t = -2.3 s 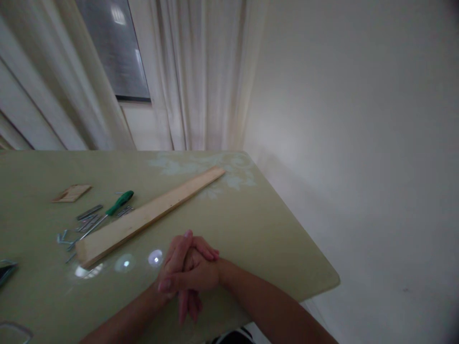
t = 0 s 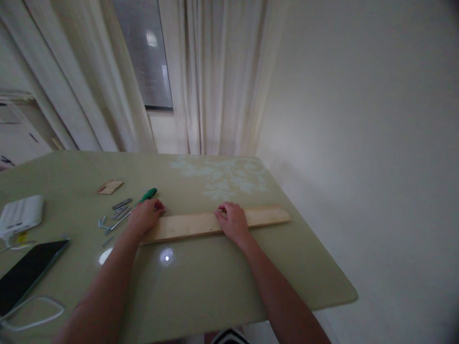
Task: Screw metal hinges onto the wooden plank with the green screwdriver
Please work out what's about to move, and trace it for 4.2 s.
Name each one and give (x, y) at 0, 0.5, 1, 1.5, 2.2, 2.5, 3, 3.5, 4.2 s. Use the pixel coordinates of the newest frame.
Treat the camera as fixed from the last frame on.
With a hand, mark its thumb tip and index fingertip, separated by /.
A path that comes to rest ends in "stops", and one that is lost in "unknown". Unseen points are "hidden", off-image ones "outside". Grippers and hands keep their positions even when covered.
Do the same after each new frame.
small metal hinge: hidden hidden (208, 211) (206, 210) (207, 215) (206, 214) (207, 210) (216, 228) (215, 232)
left hand: (161, 207)/(161, 209) (185, 199)/(184, 200) (207, 210)/(204, 208) (203, 209)/(201, 206) (206, 215)/(209, 210) (207, 215)/(200, 218) (206, 211)/(206, 213) (209, 234)/(209, 216) (206, 236)/(209, 217)
right hand: (216, 211)/(217, 211) (212, 207)/(212, 207) (210, 208)/(208, 209) (209, 211)/(210, 210) (209, 212)/(209, 209) (209, 210)/(205, 209) (210, 209)/(211, 213) (219, 221)/(220, 225) (217, 227)/(217, 228)

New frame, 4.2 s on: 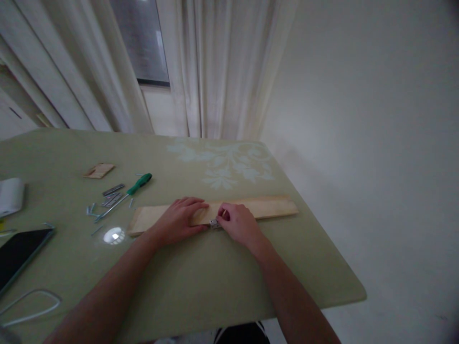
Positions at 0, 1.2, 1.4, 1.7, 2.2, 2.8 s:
left hand: (206, 228)/(209, 207) (210, 227)/(212, 222) stops

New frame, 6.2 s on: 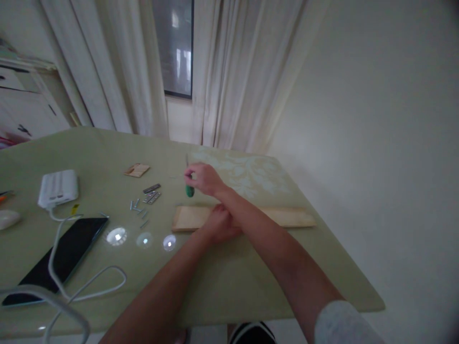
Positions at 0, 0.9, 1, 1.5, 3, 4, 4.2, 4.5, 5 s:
green-handled screwdriver: (189, 182) (256, 216) (256, 215) (245, 211) (256, 223) (272, 202) (271, 202) (264, 204) (262, 205)
small silver screw: hidden hidden (241, 204) (218, 192) (226, 196) hidden hidden hidden hidden
left hand: (242, 222)/(244, 215) (245, 207)/(241, 207) (238, 200)/(234, 201) (228, 192)/(222, 193) (236, 200)/(232, 200) (239, 207)/(233, 207) (240, 212)/(241, 211) (263, 271)/(271, 258) (240, 267)/(244, 250)
right hand: (187, 179)/(186, 180) (245, 207)/(244, 208) (247, 205)/(246, 205) (241, 211)/(242, 211) (246, 213)/(248, 224) (269, 192)/(270, 194) (268, 190)/(268, 193) (263, 192)/(263, 194) (261, 193)/(260, 195)

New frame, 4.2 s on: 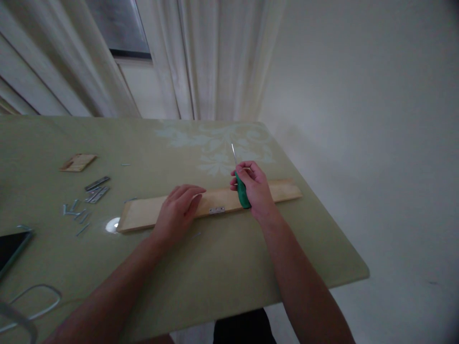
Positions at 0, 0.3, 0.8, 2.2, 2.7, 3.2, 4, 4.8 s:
green-handled screwdriver: (239, 181) (232, 184) (229, 185) (242, 180) (240, 177) (243, 174) (243, 173) (252, 173)
left hand: (204, 198)/(207, 195) (229, 266)/(241, 248) (206, 262)/(211, 241) (209, 202)/(209, 202) (211, 206)/(211, 208) (209, 208)/(210, 208) (210, 211)/(211, 214) (213, 214)/(211, 210)
right hand: (236, 166)/(239, 169) (232, 169)/(233, 171) (230, 170)/(230, 173) (247, 173)/(242, 162) (245, 173)/(240, 160) (240, 171)/(239, 158) (234, 171)/(235, 157) (239, 165)/(233, 175)

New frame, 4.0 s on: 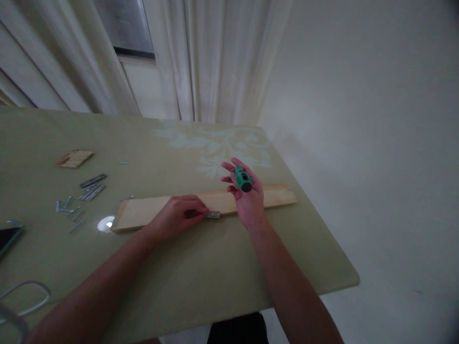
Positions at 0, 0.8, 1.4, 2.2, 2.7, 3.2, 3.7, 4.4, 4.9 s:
green-handled screwdriver: (241, 177) (250, 177) (243, 180) (227, 185) (212, 187) (196, 192) (201, 191) (206, 191) (205, 189)
right hand: (232, 174)/(234, 160) (237, 169)/(231, 178) (231, 173)/(233, 186) (207, 188)/(216, 177) (198, 172)/(198, 163) (189, 193)/(175, 178) (192, 189)/(179, 170) (204, 184)/(183, 166) (208, 182)/(182, 164)

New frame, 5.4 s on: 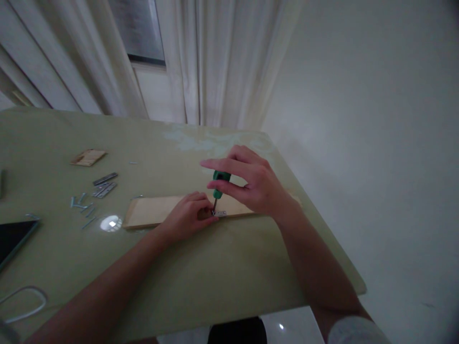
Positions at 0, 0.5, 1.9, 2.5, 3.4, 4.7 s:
green-handled screwdriver: (219, 190) (219, 189) (217, 187) (221, 189) (220, 190) (223, 201)
right hand: (215, 183)/(202, 165) (218, 181)/(196, 158) (216, 183)/(204, 165) (217, 184)/(215, 170) (218, 189)/(214, 172) (230, 204)/(222, 189)

